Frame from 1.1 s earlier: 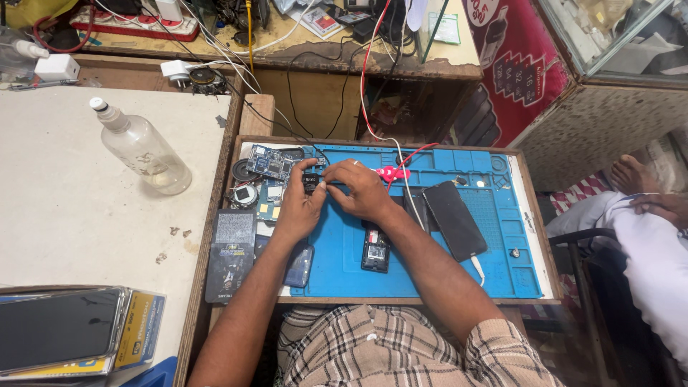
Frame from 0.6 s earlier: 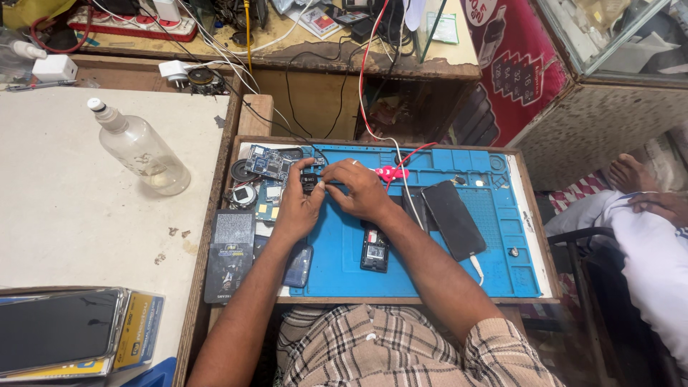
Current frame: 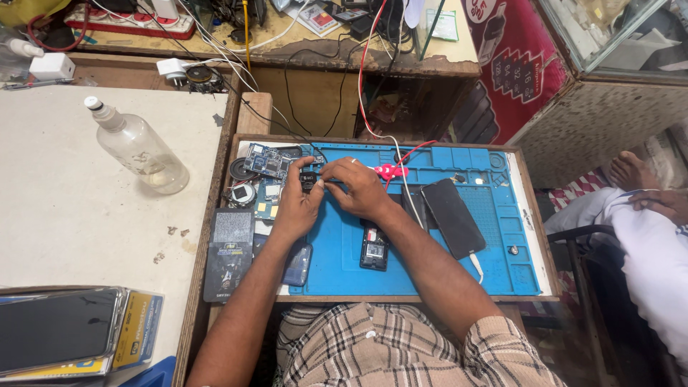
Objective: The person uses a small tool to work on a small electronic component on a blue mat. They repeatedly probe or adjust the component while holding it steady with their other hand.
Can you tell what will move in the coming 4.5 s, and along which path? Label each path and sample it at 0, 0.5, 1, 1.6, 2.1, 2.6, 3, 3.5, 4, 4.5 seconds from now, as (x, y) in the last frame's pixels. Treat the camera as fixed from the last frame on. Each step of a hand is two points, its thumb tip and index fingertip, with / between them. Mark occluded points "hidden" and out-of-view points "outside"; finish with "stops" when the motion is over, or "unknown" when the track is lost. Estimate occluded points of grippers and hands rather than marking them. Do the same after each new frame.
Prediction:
small black electronic component: (308, 182) (261, 196) (194, 221) (285, 182) stops
left hand: (319, 183)/(309, 160) (274, 197)/(262, 176) (207, 220)/(192, 204) (296, 182)/(289, 162) (300, 182)/(295, 161) stops
right hand: (326, 186)/(325, 179) (284, 199)/(278, 188) (219, 220)/(211, 212) (303, 187)/(299, 177) (309, 186)/(306, 178) stops

